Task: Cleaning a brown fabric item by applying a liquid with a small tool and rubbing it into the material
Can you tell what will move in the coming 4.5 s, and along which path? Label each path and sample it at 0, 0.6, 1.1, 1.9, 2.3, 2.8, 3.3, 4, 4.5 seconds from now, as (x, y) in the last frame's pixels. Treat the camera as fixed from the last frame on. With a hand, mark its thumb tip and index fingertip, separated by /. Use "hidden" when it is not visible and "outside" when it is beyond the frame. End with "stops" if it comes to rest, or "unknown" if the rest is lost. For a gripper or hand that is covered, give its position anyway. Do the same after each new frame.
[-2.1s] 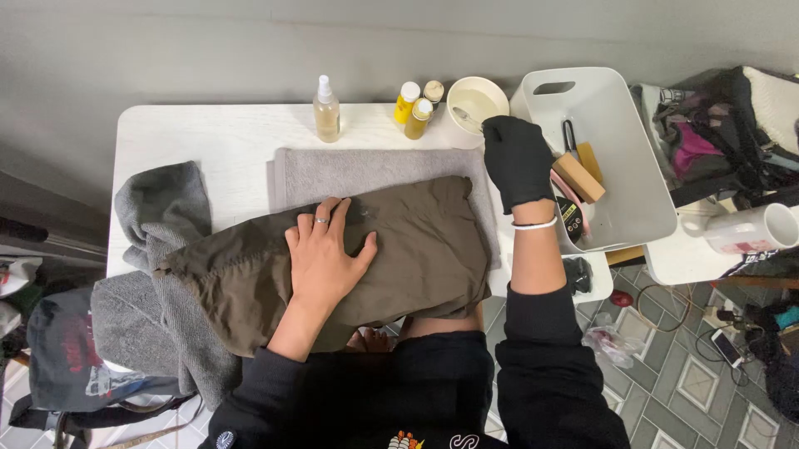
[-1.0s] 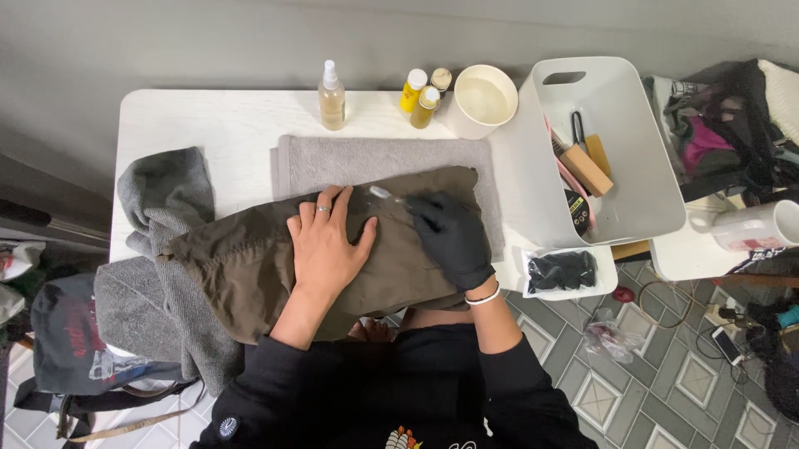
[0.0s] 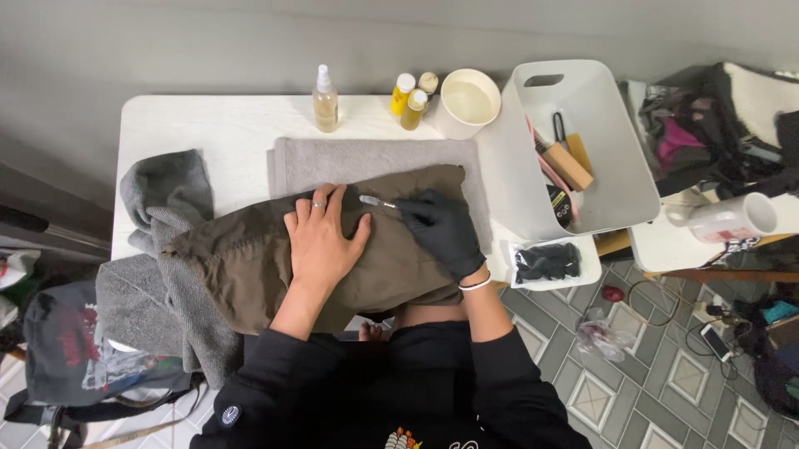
right hand: (404, 209)/(395, 201) (404, 208)/(398, 201) (406, 205)/(400, 200) (399, 212)/(394, 204) (395, 206)/(389, 200) (393, 199)/(388, 189) (391, 201)/(386, 198) (409, 204)/(404, 199) (413, 207)/(411, 202)

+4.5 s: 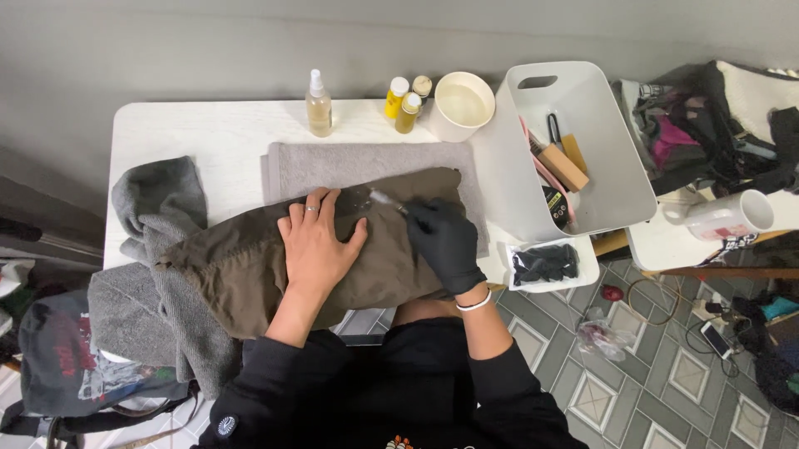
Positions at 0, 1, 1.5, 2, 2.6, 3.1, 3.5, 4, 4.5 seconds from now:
small clear toothbrush: (393, 205) (396, 207) (405, 204) (385, 216) (392, 205) (402, 195) (396, 194) (393, 192) (379, 195)
right hand: (409, 212)/(407, 207) (410, 215)/(408, 206) (419, 211)/(417, 205) (402, 227)/(396, 219) (407, 218)/(403, 210) (414, 206)/(413, 201) (408, 206)/(407, 198) (403, 205)/(401, 200) (392, 204)/(394, 200)

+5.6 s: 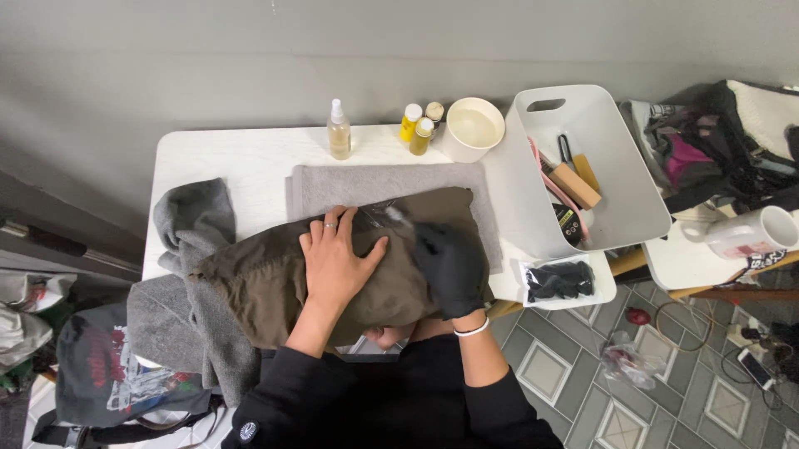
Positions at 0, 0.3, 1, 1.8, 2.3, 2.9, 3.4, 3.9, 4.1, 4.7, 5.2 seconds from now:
small clear toothbrush: (403, 221) (411, 219) (401, 227) (423, 223) (413, 228) (421, 226) (417, 222) (419, 209) (422, 208) (412, 219) (421, 216)
right hand: (416, 234)/(414, 225) (423, 232)/(424, 222) (418, 237)/(414, 230) (433, 237)/(432, 227) (427, 238)/(426, 230) (433, 239)/(434, 234) (430, 234)/(428, 227) (431, 220)/(430, 212) (435, 216)/(433, 208) (425, 227)/(429, 220) (437, 226)/(436, 219)

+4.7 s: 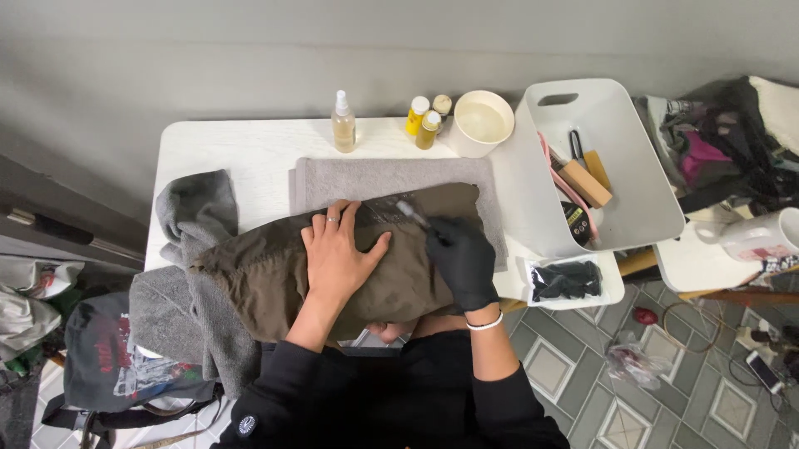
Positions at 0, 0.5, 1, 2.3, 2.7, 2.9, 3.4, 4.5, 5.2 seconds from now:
small clear toothbrush: (416, 216) (424, 212) (419, 214) (456, 198) (447, 198) (444, 199) stops
dark gray towel: (192, 283) (192, 283) (192, 283) (251, 282) (245, 278) (246, 278) (247, 278) (245, 283) (240, 286)
left hand: (386, 235)/(356, 205) (385, 234)/(354, 204) (238, 208)/(179, 170) (419, 212)/(423, 205) (418, 219)/(420, 215) (411, 213)/(412, 204) (384, 191)/(375, 190) (377, 220)/(382, 211) (355, 220)/(351, 214)
right hand: (428, 224)/(433, 217) (441, 223)/(440, 216) (437, 231)/(433, 219) (465, 217)/(466, 207) (455, 218)/(463, 207) (451, 216)/(459, 206) (453, 218)/(458, 208) (449, 216)/(451, 208) (450, 217)/(451, 208)

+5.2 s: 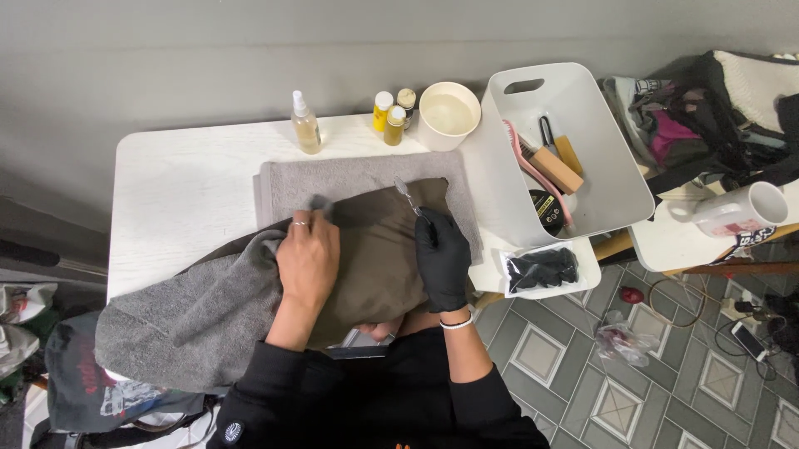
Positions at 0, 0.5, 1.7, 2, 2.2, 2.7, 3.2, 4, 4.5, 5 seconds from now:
small clear toothbrush: (409, 200) (409, 200) (414, 196) (420, 193) (419, 195) (446, 172) (444, 124) (442, 124) (450, 122) (422, 198)
dark gray towel: (202, 302) (204, 302) (176, 307) (162, 283) stops
left hand: (324, 224)/(319, 219) (332, 240)/(319, 232) (197, 214)/(186, 210) (247, 206)/(240, 187) (357, 225)/(357, 201) (400, 233)/(375, 193) (398, 232)/(370, 192) (396, 233)/(370, 195) (396, 232)/(369, 193) (395, 237)/(394, 213)
right hand: (421, 215)/(422, 205) (420, 216)/(421, 206) (428, 223)/(424, 210) (431, 217)/(426, 200) (430, 217)/(426, 202) (452, 194)/(451, 184) (451, 127)/(452, 119) (455, 130)/(455, 132) (464, 136)/(462, 137) (435, 232)/(431, 205)

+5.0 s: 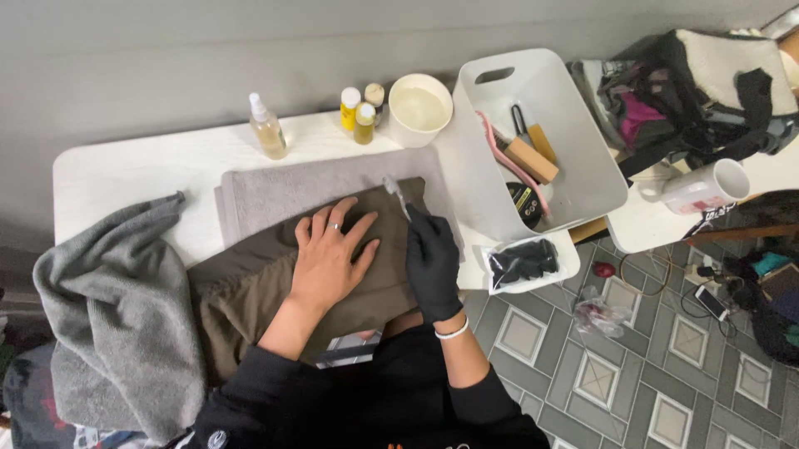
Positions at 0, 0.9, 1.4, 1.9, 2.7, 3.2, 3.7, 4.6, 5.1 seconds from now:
small clear toothbrush: (399, 197) (388, 209) (375, 213) (381, 207) (371, 209) (367, 210) (375, 205) (384, 203) (382, 213)
left hand: (374, 241)/(371, 216) (375, 241)/(359, 217) (374, 241)/(352, 211) (375, 240)/(351, 206) stops
right hand: (416, 231)/(409, 204) (400, 234)/(399, 221) (393, 237)/(387, 221) (396, 231)/(392, 216) (385, 231)/(384, 211) (379, 228)/(381, 209) (389, 229)/(385, 211) (405, 214)/(395, 208) (405, 222)/(395, 215)

